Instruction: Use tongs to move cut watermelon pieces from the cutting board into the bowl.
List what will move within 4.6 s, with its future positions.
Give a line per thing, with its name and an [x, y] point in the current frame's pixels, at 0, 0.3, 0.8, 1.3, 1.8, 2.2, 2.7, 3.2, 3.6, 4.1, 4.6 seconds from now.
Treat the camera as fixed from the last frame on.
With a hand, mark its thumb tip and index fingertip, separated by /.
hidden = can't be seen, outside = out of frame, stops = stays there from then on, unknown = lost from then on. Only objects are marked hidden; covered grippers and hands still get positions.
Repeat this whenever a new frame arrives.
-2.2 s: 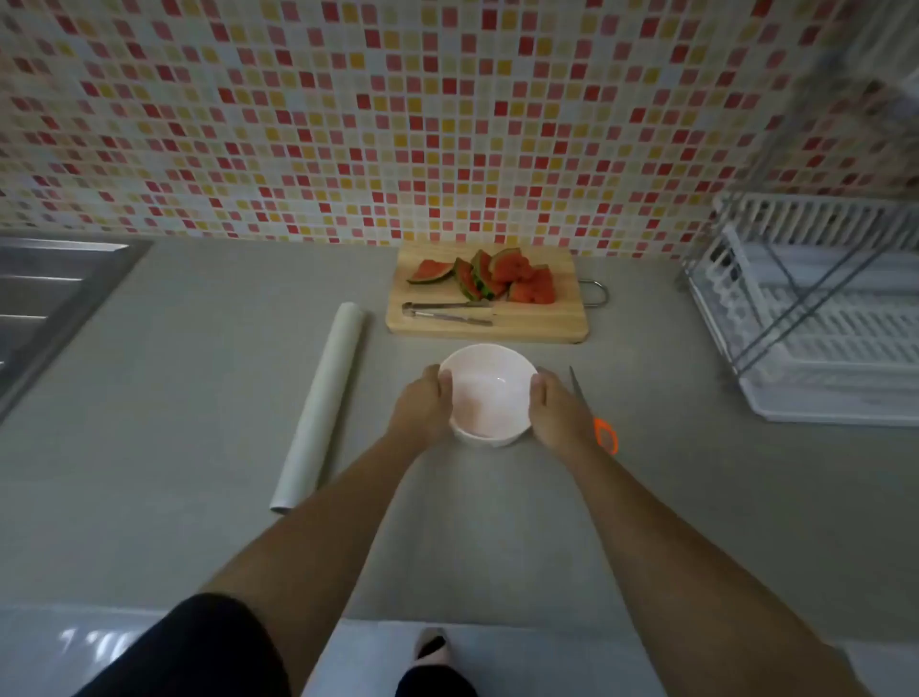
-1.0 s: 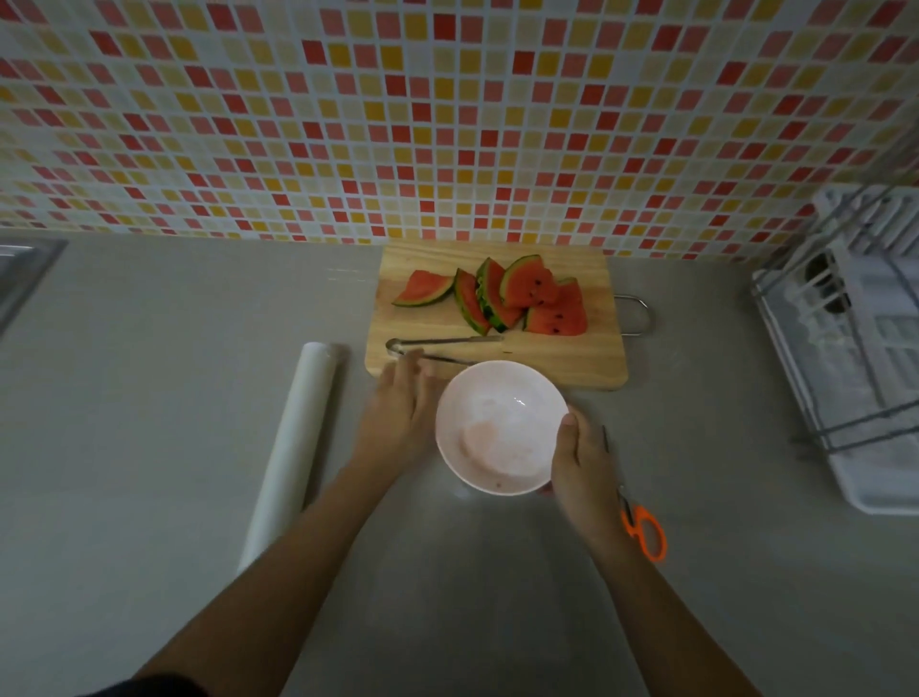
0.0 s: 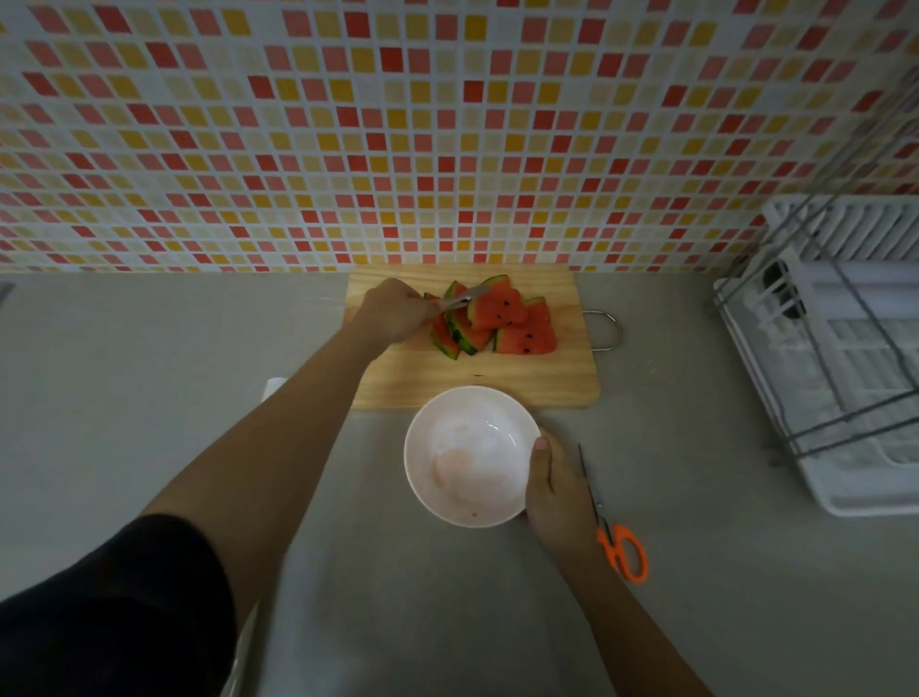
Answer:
metal tongs: [448, 303] [450, 302] [413, 397] [411, 432] [481, 336] [473, 337] [460, 334] [466, 330] [443, 324] [417, 467] [418, 363]
watermelon slice: [495, 305] [496, 303] [473, 396] [452, 458] stops
watermelon slice: [528, 331] [528, 331] [528, 331] [528, 331] [528, 331] [528, 331] [519, 333] [523, 332] [501, 314] [477, 490] [433, 518]
left hand: [446, 304]/[423, 324] [440, 307]/[433, 321] [380, 410]/[378, 432] [403, 421]/[382, 440] [466, 335]/[454, 351] [459, 335]/[452, 357] [447, 331]/[439, 359] [458, 324]/[459, 336] [418, 335]/[426, 344] [400, 469]/[400, 475] [404, 359]/[396, 393]
right hand: [540, 439]/[523, 424] [541, 438]/[523, 422] [546, 437]/[523, 433] [546, 437]/[527, 441] [542, 440]/[526, 434] [547, 437]/[523, 435] [544, 436]/[520, 439] [543, 437]/[521, 436] [546, 434]/[523, 435] [549, 432]/[524, 435] [550, 433]/[527, 448]

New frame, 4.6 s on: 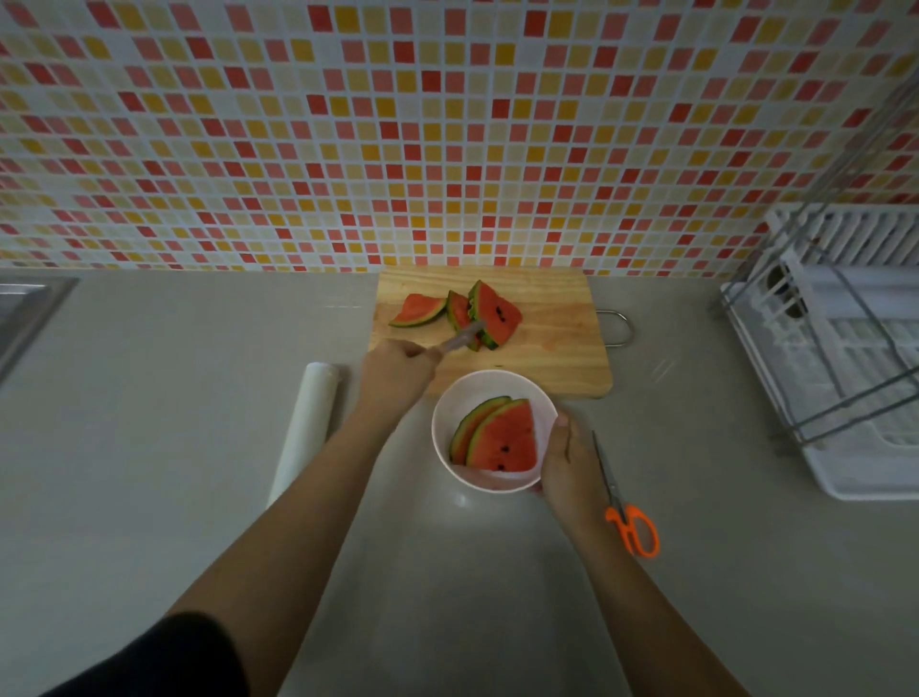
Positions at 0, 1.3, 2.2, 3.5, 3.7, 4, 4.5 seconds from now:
metal tongs: [447, 346] [440, 353] [429, 365] [413, 346] [436, 412] [444, 411] [404, 307]
watermelon slice: [459, 313] [459, 313] [491, 354] [516, 453] stops
small watermelon slice: [418, 310] [418, 310] [418, 310] [462, 343] [475, 407] [481, 414] [473, 435]
left hand: [434, 343]/[426, 374] [418, 348]/[415, 367] [402, 373]/[406, 390] [389, 365]/[396, 380] [425, 428]/[430, 427] [433, 418]/[438, 412] [407, 320]/[396, 328]

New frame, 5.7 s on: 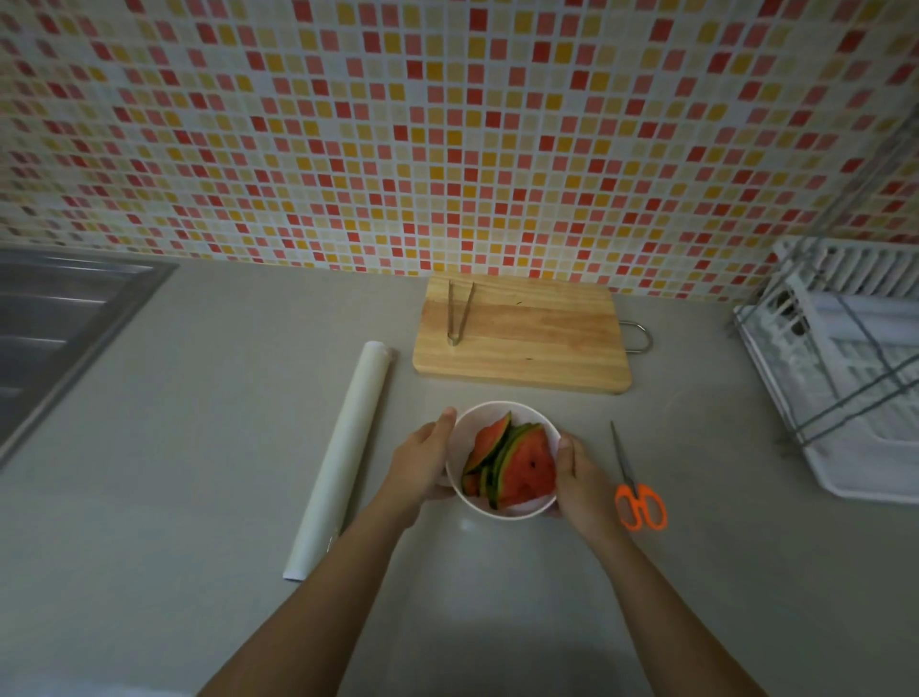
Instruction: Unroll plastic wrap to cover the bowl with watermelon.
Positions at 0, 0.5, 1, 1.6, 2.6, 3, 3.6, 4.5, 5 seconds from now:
roll of plastic wrap: [342, 457] [353, 454] [419, 384] [530, 327] [536, 279] [530, 242] [529, 219] [532, 344] [527, 334]
left hand: [450, 409]/[464, 431] [346, 422]/[334, 458] [407, 351]/[426, 361] [552, 303]/[546, 261] [564, 258]/[562, 216] [551, 217]/[554, 188] [550, 190]/[568, 164] [564, 300]/[589, 291] [550, 297]/[571, 284]
right hand: [564, 438]/[547, 443] [569, 440]/[555, 446] [555, 341]/[545, 331] [649, 96]/[629, 112] [631, 209]/[638, 219] [599, 288]/[600, 288] [559, 403]/[553, 385] [607, 291]/[595, 298] [592, 326]/[591, 336]

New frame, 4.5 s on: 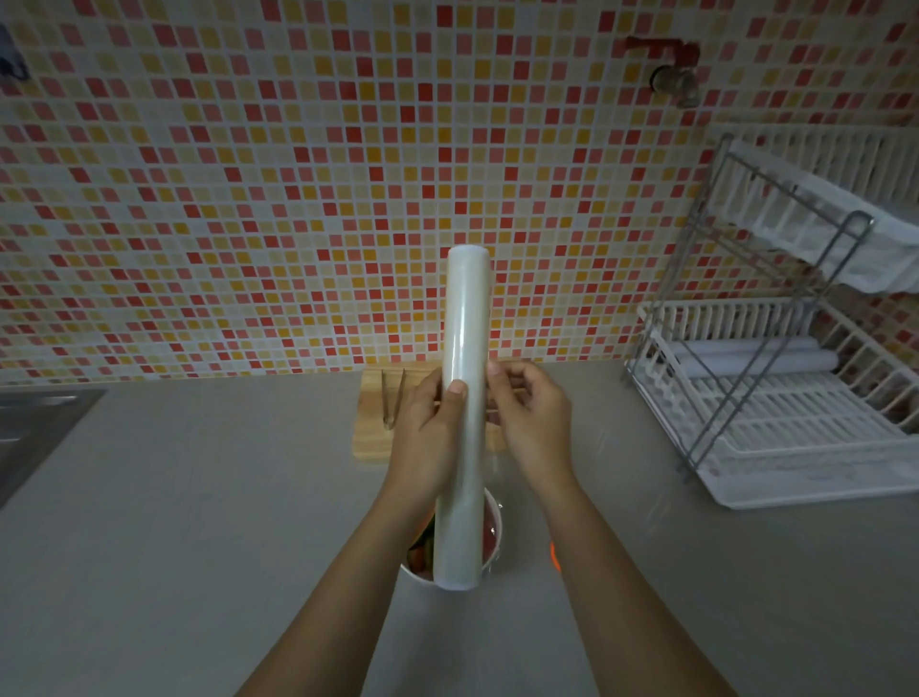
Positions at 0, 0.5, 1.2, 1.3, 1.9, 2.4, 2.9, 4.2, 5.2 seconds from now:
roll of plastic wrap: [462, 417] [456, 411] [456, 420] [457, 420] [454, 476] [442, 481] [439, 468] [438, 411] [460, 471]
left hand: [457, 375]/[475, 365] [446, 374]/[462, 361] [444, 384]/[469, 373] [445, 384]/[469, 373] [468, 419]/[459, 429] [453, 433]/[443, 419] [451, 433]/[434, 413] [462, 395]/[425, 404] [467, 429]/[463, 450]
right hand: [490, 364]/[484, 370] [485, 392]/[484, 400] [480, 365]/[479, 368] [491, 365]/[485, 372] [505, 401]/[494, 427] [492, 388]/[464, 406] [506, 325]/[495, 334] [486, 447]/[468, 470] [534, 398]/[521, 413]

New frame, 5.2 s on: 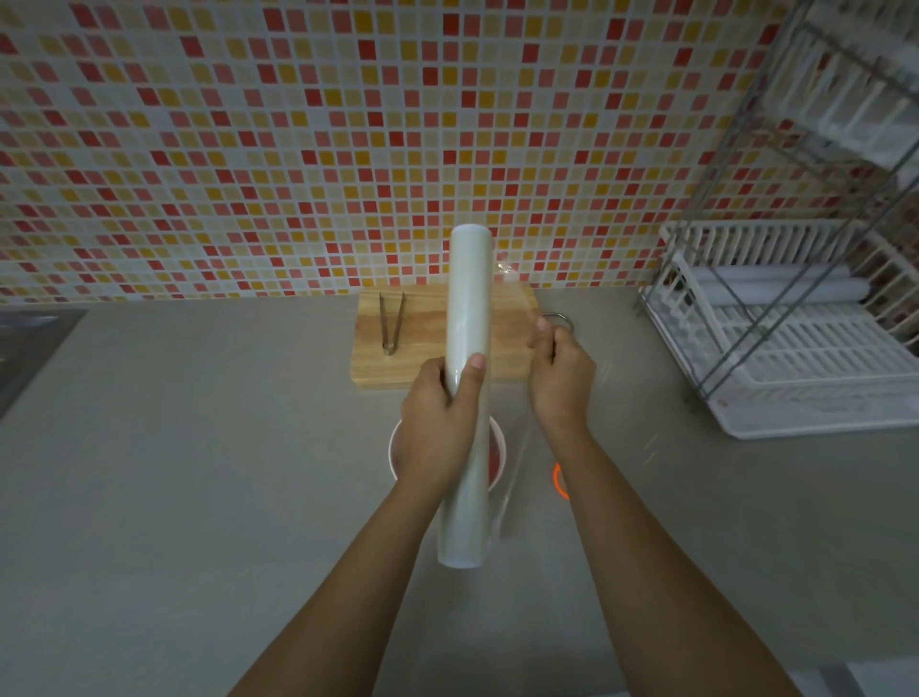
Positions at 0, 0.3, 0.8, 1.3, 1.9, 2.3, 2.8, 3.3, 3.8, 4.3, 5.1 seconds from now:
roll of plastic wrap: [465, 397] [469, 427] [447, 445] [465, 453] [465, 459] [451, 454] [422, 447] [432, 449] [427, 445] [433, 440] [415, 452]
left hand: [475, 353]/[468, 375] [465, 373]/[463, 387] [457, 405]/[452, 415] [481, 408]/[456, 407] [482, 413]/[456, 414] [449, 402]/[445, 413] [418, 401]/[416, 411] [446, 399]/[420, 418] [441, 402]/[414, 419] [447, 404]/[416, 417] [428, 409]/[403, 426]
right hand: [546, 322]/[531, 338] [546, 347]/[532, 366] [527, 376]/[516, 394] [511, 330]/[491, 354] [521, 391]/[505, 409] [516, 385]/[502, 399] [508, 386]/[492, 400] [512, 395]/[487, 415] [533, 422]/[516, 453] [503, 480]/[507, 489] [531, 451]/[508, 464]

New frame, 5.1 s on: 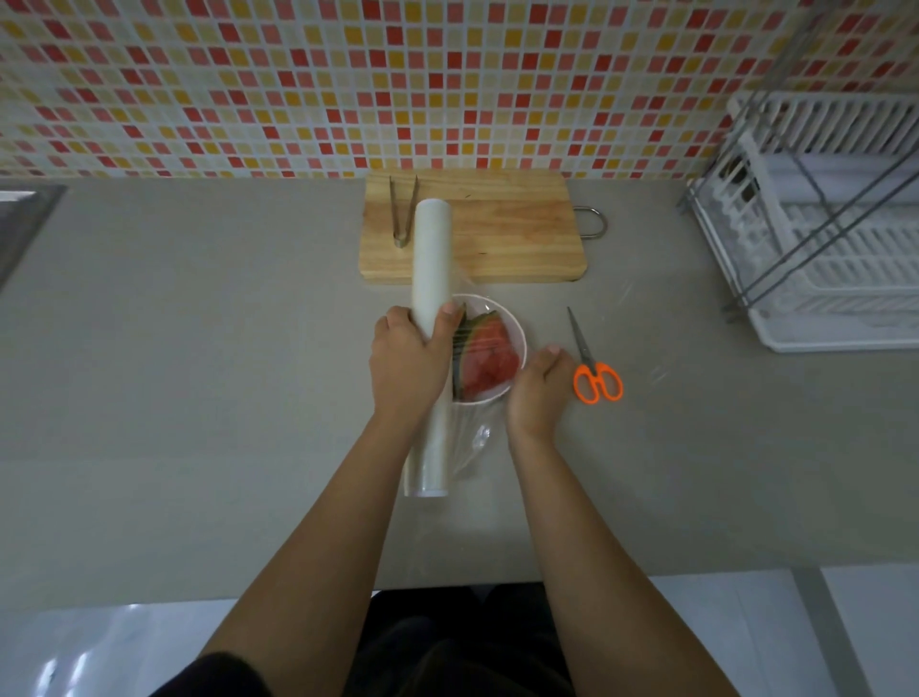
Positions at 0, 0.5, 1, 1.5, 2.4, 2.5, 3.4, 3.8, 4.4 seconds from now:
white bowl: [471, 349] [471, 349] [471, 349] [471, 349] [471, 349] [471, 349] [481, 343] [503, 332] [506, 311]
watermelon slice: [490, 355] [490, 355] [490, 355] [490, 355] [490, 355] [490, 355] [503, 346] [525, 334] [526, 314]
small watermelon slice: hidden [445, 327] [445, 327] [445, 327] [445, 327] [445, 327] [461, 322] [483, 311] [489, 291]
roll of plastic wrap: [429, 348] [423, 346] [398, 356] [380, 365] [381, 372] [380, 373] [402, 365] [417, 354] [422, 330]
left hand: [445, 301]/[417, 320] [436, 300]/[415, 321] [417, 308]/[384, 328] [385, 321]/[396, 344] [379, 327]/[376, 323] [379, 328]/[375, 322] [398, 318]/[395, 320] [428, 321]/[416, 341] [435, 342]/[423, 350]
right hand: [553, 353]/[527, 365] [537, 339]/[511, 341] [539, 335]/[514, 347] [534, 329]/[504, 342] [510, 313]/[497, 317] [528, 308]/[522, 303] [543, 322]/[523, 320] [557, 311]/[540, 307] [566, 293]/[544, 298]

